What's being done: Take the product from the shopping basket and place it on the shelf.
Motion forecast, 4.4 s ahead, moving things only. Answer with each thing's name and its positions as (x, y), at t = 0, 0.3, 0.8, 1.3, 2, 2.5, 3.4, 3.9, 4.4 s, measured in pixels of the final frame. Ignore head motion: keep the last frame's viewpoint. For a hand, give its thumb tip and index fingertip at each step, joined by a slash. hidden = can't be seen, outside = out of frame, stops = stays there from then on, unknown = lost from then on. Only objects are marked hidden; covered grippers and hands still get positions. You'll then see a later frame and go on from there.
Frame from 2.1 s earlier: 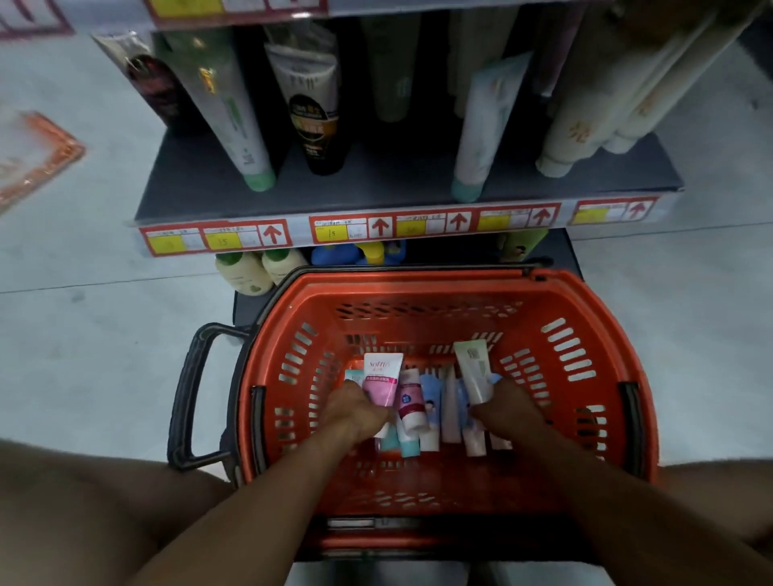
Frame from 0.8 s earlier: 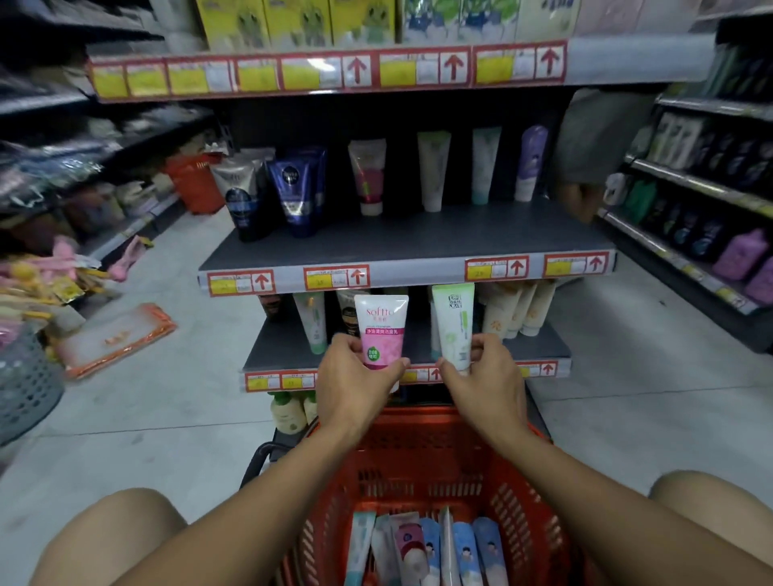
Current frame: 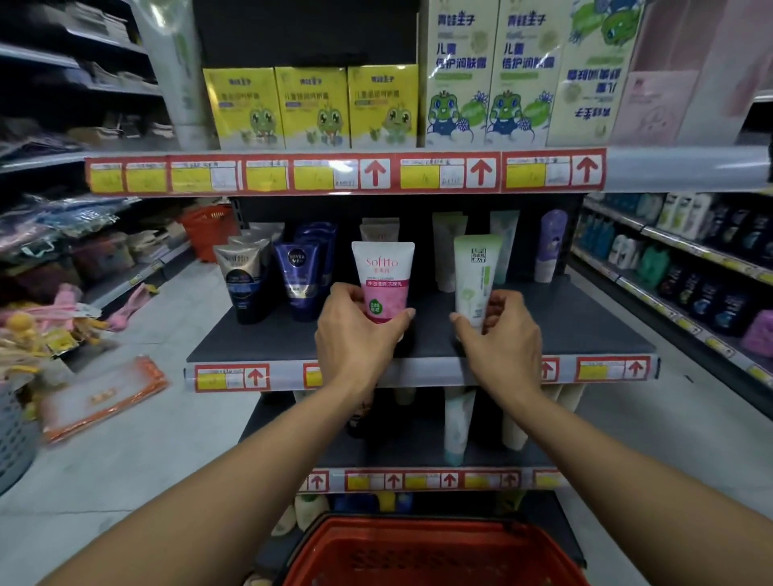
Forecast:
pink and white Softto tube with green dot: (384, 284) (383, 294) (384, 283) (382, 263) (380, 262) (380, 261) (380, 268) stops
light green and white tube: (475, 282) (470, 290) (467, 280) (458, 261) (458, 258) (457, 257) (452, 261) stops
left hand: (412, 308)/(366, 296) (411, 319)/(366, 308) (404, 315)/(366, 305) (400, 295)/(367, 286) (399, 290)/(373, 292) (399, 290)/(372, 291) (397, 327)/(371, 312) (394, 361)/(390, 358) (390, 464)/(385, 452)
right hand: (456, 312)/(487, 301) (449, 323)/(480, 314) (446, 320)/(466, 324) (438, 293)/(463, 291) (443, 293)/(463, 297) (442, 291)/(464, 292) (457, 319)/(474, 319) (466, 365)/(473, 363) (458, 460)/(464, 458)

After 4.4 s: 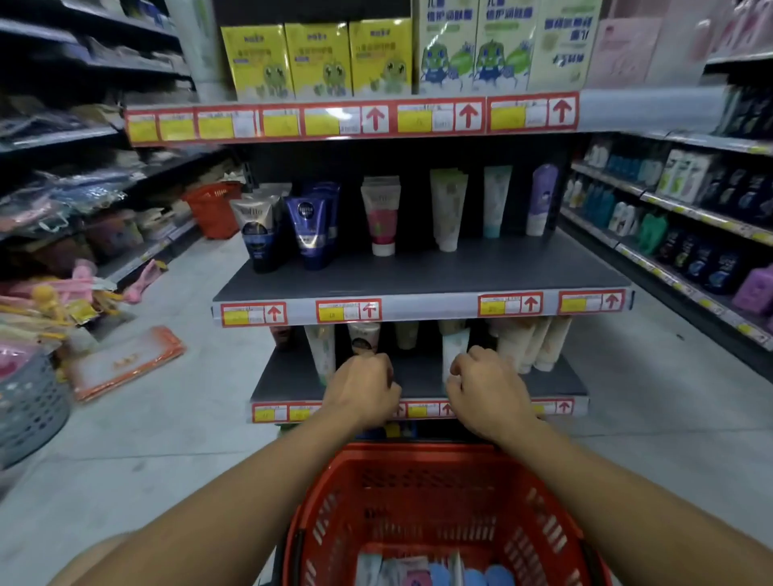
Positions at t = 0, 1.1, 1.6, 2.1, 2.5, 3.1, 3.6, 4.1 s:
pink and white Softto tube with blue dot: (414, 573) (414, 573) (419, 571) (414, 577) (407, 562) (399, 538) (398, 505) (389, 443)
light green and white tube: (457, 569) (457, 569) (457, 569) (436, 579) (438, 567) (447, 539) (452, 515) (465, 454)
left hand: (394, 380)/(390, 373) (427, 558)/(409, 566) outside/(397, 576) outside outside/(393, 573) (415, 567)/(381, 550) (418, 538)/(390, 526) (413, 476)/(385, 462)
right hand: (452, 376)/(459, 376) outside outside/(468, 576) outside/(449, 584) outside/(450, 578) (446, 584)/(452, 561) (452, 547)/(457, 519) (447, 489)/(465, 450)

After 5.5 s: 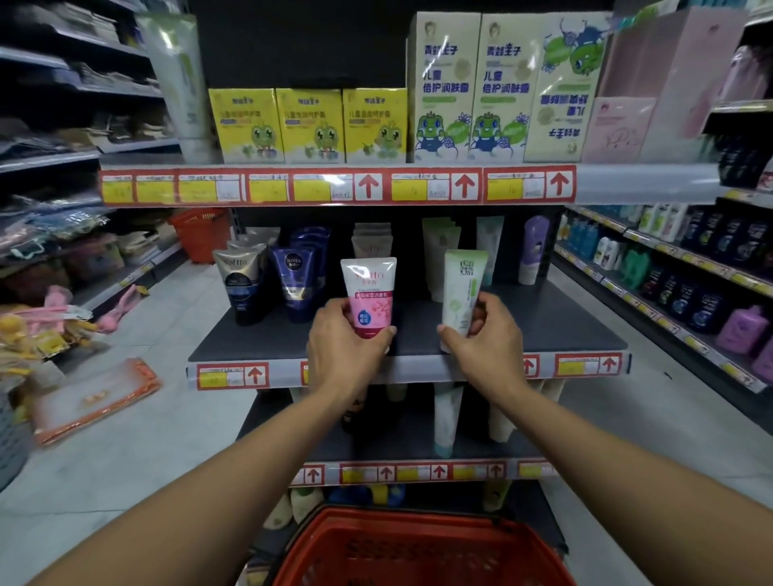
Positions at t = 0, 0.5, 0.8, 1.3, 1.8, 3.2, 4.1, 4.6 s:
pink and white Softto tube with blue dot: (370, 297) (369, 300) (366, 290) (378, 283) stops
light green and white tube: (461, 294) (458, 296) (455, 287) (453, 276) (448, 276) stops
left hand: (392, 325)/(353, 303) (391, 331)/(353, 309) (385, 321)/(354, 305) (396, 315)/(368, 297) (393, 307)/(362, 294) (373, 309)/(358, 296) (389, 397)/(390, 373) (401, 490)/(399, 465)
right hand: (438, 327)/(464, 300) (440, 335)/(463, 324) (434, 324)/(456, 321) (430, 310)/(457, 305) (433, 310)/(450, 306) (460, 306)/(467, 308) (495, 418)/(497, 399) (484, 516)/(488, 503)

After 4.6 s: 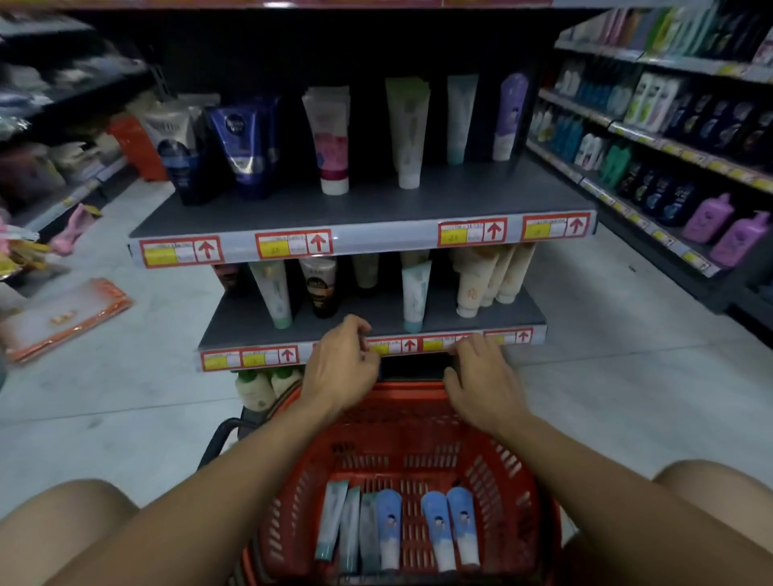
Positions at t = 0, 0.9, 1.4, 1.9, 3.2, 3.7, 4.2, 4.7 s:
white tube with teal cap: (331, 520) (331, 520) (338, 492) (344, 478) (436, 353) (514, 212) (553, 78) (532, 114)
blue cartoon tube with white cap: (464, 526) (464, 526) (452, 505) (438, 482) (512, 335) (554, 220) (574, 123) (564, 139)
left hand: (369, 348)/(367, 327) (361, 471)/(349, 481) (346, 506)/(325, 499) (360, 500)/(328, 492) (448, 377)/(411, 358) (510, 260)/(474, 237) (538, 139)/(499, 117) (525, 174)/(488, 150)

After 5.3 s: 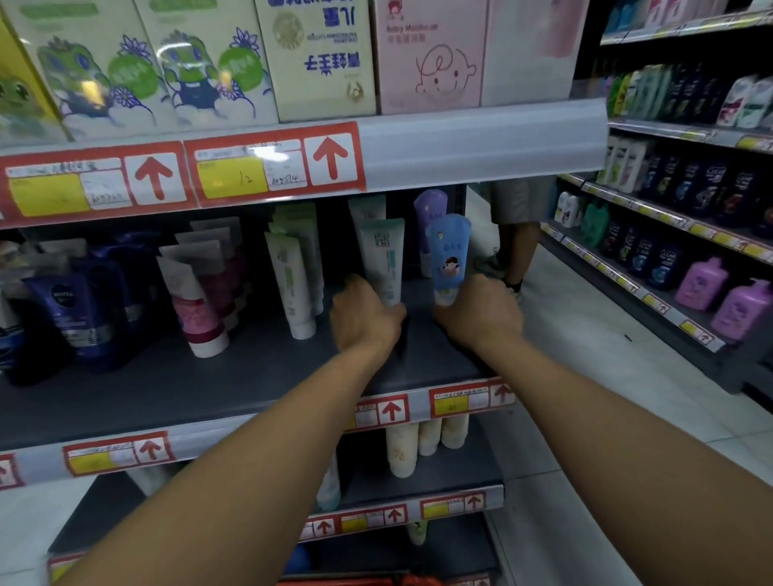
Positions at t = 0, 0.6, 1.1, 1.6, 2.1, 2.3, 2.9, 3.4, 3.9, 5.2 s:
white tube with teal cap: (383, 261) (378, 248) (377, 245) (373, 242) (373, 240) (373, 240) (373, 240) (382, 255) stops
blue cartoon tube with white cap: (448, 257) (438, 240) (437, 236) (436, 233) (435, 233) (436, 233) (436, 232) (437, 243) stops
left hand: (403, 307)/(364, 290) (399, 287)/(361, 279) (395, 282)/(362, 274) (390, 280)/(361, 275) (393, 279)/(361, 276) (393, 279)/(359, 273) (400, 281)/(356, 272) (406, 324)/(377, 298) (343, 403)/(338, 379) outside
right hand: (433, 306)/(460, 296) (425, 286)/(450, 279) (425, 282)/(450, 277) (427, 280)/(449, 277) (427, 278)/(449, 274) (427, 279)/(449, 276) (428, 280)/(451, 276) (424, 307)/(449, 285) (395, 380)/(420, 384) outside

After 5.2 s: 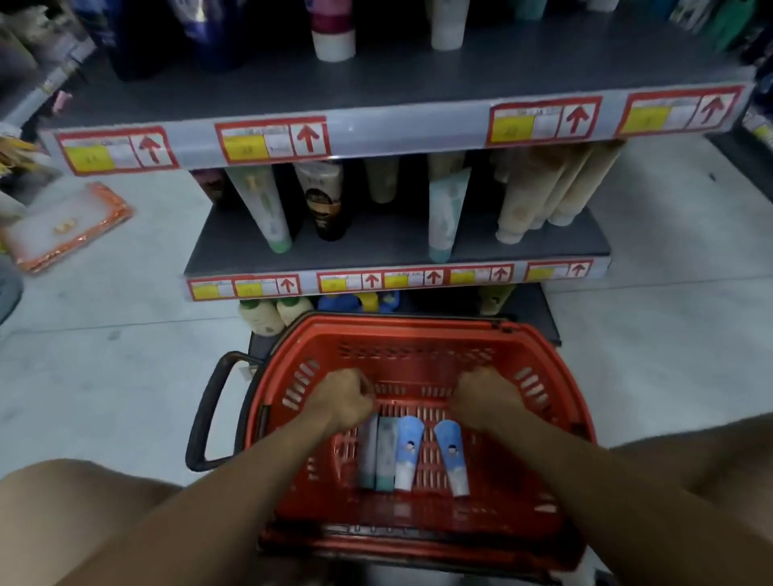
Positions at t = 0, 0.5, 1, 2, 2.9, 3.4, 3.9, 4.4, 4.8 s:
white tube with teal cap: (367, 452) (367, 452) (368, 444) (374, 367) (515, 194) outside outside outside outside
blue cartoon tube with white cap: (452, 455) (452, 455) (447, 444) (478, 371) (669, 182) outside outside outside outside
left hand: (370, 396)/(371, 401) (369, 450)/(362, 444) (374, 463)/(355, 454) (390, 407)/(359, 397) (562, 253)/(503, 241) outside outside (603, 21)/outside (575, 5)/outside

